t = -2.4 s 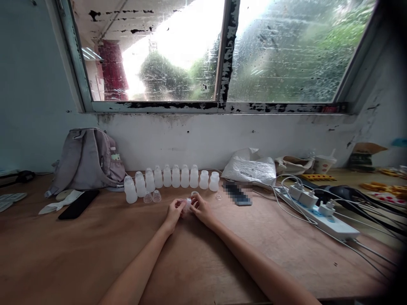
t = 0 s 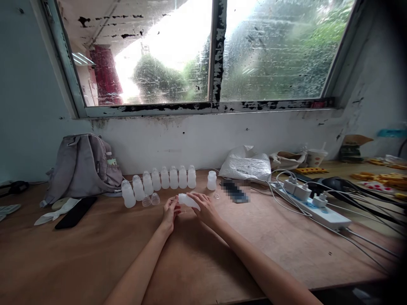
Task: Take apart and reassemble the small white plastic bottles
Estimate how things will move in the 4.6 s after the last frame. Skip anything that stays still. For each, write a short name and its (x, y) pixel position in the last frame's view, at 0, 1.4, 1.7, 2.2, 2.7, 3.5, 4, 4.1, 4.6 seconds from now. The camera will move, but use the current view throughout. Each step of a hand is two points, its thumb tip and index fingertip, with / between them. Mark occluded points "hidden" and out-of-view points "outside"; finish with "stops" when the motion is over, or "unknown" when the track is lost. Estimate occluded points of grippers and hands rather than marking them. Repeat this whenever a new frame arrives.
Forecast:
white plastic baby bottle: (190, 202) (194, 201) (194, 201) (193, 201) (193, 201) (191, 204) (185, 210) (185, 212) (189, 203)
white bottle collar with teat: (180, 198) (180, 199) (179, 202) (179, 202) (180, 201) (177, 202) (174, 205) (174, 205) (178, 194)
left hand: (177, 197)/(177, 198) (176, 199)/(175, 196) (174, 198)/(172, 195) (175, 198)/(173, 198) (176, 197)/(173, 195) (174, 195)/(178, 198) (172, 197)/(169, 199) (172, 196)/(169, 197) (166, 194)/(166, 188)
right hand: (195, 207)/(188, 194) (196, 200)/(197, 194) (195, 200)/(196, 195) (195, 201)/(197, 195) (196, 198)/(197, 196) (190, 208)/(190, 198) (183, 216)/(183, 206) (185, 211)/(183, 209) (193, 200)/(189, 201)

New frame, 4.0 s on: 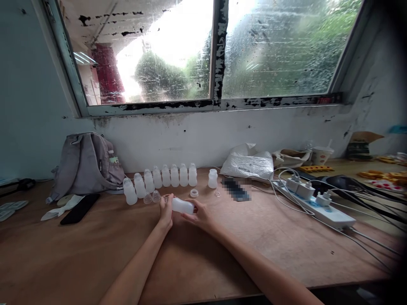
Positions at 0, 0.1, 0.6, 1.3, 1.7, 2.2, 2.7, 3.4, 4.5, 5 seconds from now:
white plastic baby bottle: (185, 207) (185, 209) (190, 201) (195, 198) (192, 200) (182, 217) (186, 217) (184, 212) (189, 202) (207, 188)
white bottle collar with teat: (174, 202) (175, 202) (179, 192) (181, 193) (178, 198) (175, 206) (177, 206) (175, 202) (190, 191) (207, 180)
clear dome cap: (156, 197) (156, 197) (156, 196) (166, 192) (173, 197) (173, 203) (175, 202) (172, 200) (191, 186) (208, 176)
left hand: (173, 194)/(170, 196) (173, 193)/(169, 194) (167, 191)/(166, 186) (163, 191)/(163, 191) (171, 193)/(173, 192) (168, 194)/(174, 199) (170, 195)/(176, 199) (167, 193)/(176, 197) (187, 202)/(190, 199) (165, 197)/(168, 192)
right hand: (183, 213)/(183, 203) (185, 208)/(183, 206) (193, 197)/(190, 198) (197, 198)/(197, 193) (193, 201)/(194, 194) (180, 222)/(181, 210) (185, 221)/(184, 208) (183, 218)/(183, 205) (188, 209)/(191, 197) (206, 195)/(210, 188)

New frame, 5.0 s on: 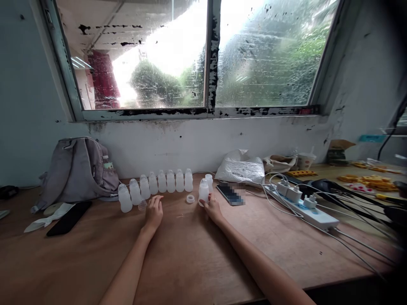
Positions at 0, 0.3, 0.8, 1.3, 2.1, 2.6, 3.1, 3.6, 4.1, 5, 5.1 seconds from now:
white plastic baby bottle: (203, 193) (200, 185) (197, 180) stops
white bottle collar with teat: (203, 186) (200, 179) (197, 174) stops
clear dome cap: (203, 181) (200, 175) (197, 171) stops
white screw collar ring: (190, 199) (190, 199) (190, 199) (188, 199) (179, 211) (178, 206) (183, 210) (183, 214) (181, 215) (178, 211) (180, 210)
clear silicone teat: (213, 199) (213, 199) (213, 199) (213, 199) (211, 197) (181, 211) (184, 211) hidden hidden (176, 213) (176, 212)
left hand: (161, 203)/(165, 197) (155, 204)/(159, 200) (167, 210)/(172, 205) (172, 213)/(176, 208) (181, 217)/(180, 214) (178, 210)/(179, 201) (183, 214)/(184, 207) (180, 211)/(183, 211) (179, 213)/(180, 212) (175, 204)/(175, 209) (173, 203)/(175, 205)
right hand: (202, 200)/(205, 194) (198, 193)/(202, 188) (194, 187)/(199, 187) (193, 198)/(194, 193) (208, 197)/(209, 197) (180, 216)/(180, 214) (186, 217)/(180, 206) (183, 221)/(178, 209) (179, 220)/(180, 213) (181, 212)/(179, 212) (182, 210)/(181, 209)

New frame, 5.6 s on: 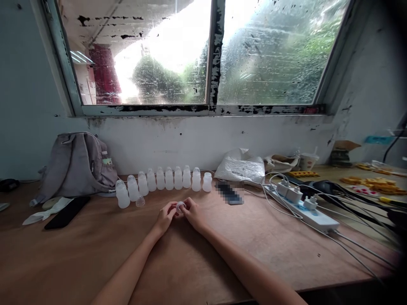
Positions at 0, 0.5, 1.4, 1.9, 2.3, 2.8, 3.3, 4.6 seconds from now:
white plastic baby bottle: (207, 182) (207, 182) (207, 182) (207, 182) (184, 200) (184, 207) stops
white screw collar ring: (181, 207) (181, 207) (176, 204) (166, 200) (167, 199) (170, 203) (171, 202) (173, 201)
clear silicone teat: (177, 208) (178, 208) (172, 205) (162, 198) (163, 198) hidden hidden hidden
left hand: (176, 209)/(179, 205) (174, 215)/(178, 206) (173, 202)/(172, 203) (163, 197)/(165, 204) (164, 197)/(166, 202) (165, 198)/(167, 201) (165, 198)/(164, 197) (171, 201)/(170, 194)
right hand: (182, 206)/(183, 207) (182, 207)/(182, 200) (181, 205)/(182, 201) (205, 185)/(213, 180) (187, 206)/(187, 194) (186, 214)/(184, 200) (186, 213)/(188, 201) (190, 202)/(184, 217)

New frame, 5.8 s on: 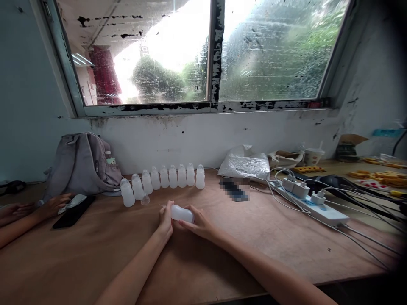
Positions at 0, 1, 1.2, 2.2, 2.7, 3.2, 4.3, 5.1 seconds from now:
white plastic baby bottle: (184, 215) (192, 203) (191, 203) (187, 211) (187, 211) (188, 212) (210, 180) (210, 179)
white screw collar ring: (173, 211) (180, 195) (177, 196) (173, 203) (172, 204) (174, 208) (210, 172) (210, 171)
clear dome cap: (145, 200) (147, 198) (149, 198) (168, 203) (166, 203) (168, 207) (211, 168) (210, 168)
left hand: (174, 202)/(174, 205) (152, 196)/(148, 191) unknown
right hand: (182, 222)/(182, 212) (193, 201)/(193, 202) (191, 202)/(192, 202) (185, 214)/(188, 208) (186, 218)/(189, 212) (187, 218)/(190, 211) (208, 188)/(212, 183) (208, 188)/(222, 182)

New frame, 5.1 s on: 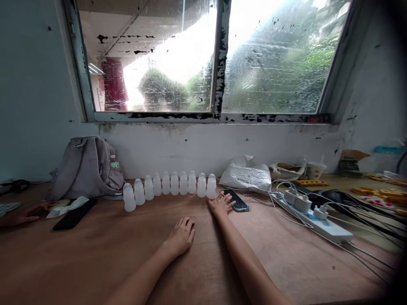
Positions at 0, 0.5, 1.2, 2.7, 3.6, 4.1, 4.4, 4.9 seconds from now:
white plastic baby bottle: (130, 200) (130, 200) (130, 200) hidden (180, 220) (179, 222) (171, 216) (180, 209)
clear dome cap: (127, 187) (127, 187) (127, 187) hidden (192, 210) (196, 206) (208, 201) (207, 204)
right hand: (209, 197)/(224, 192) (212, 199)/(225, 192) (210, 198)/(212, 199) (187, 206)/(188, 210) (195, 199)/(197, 209) (202, 194)/(202, 204) (209, 196)/(212, 195) (191, 195)/(188, 193)

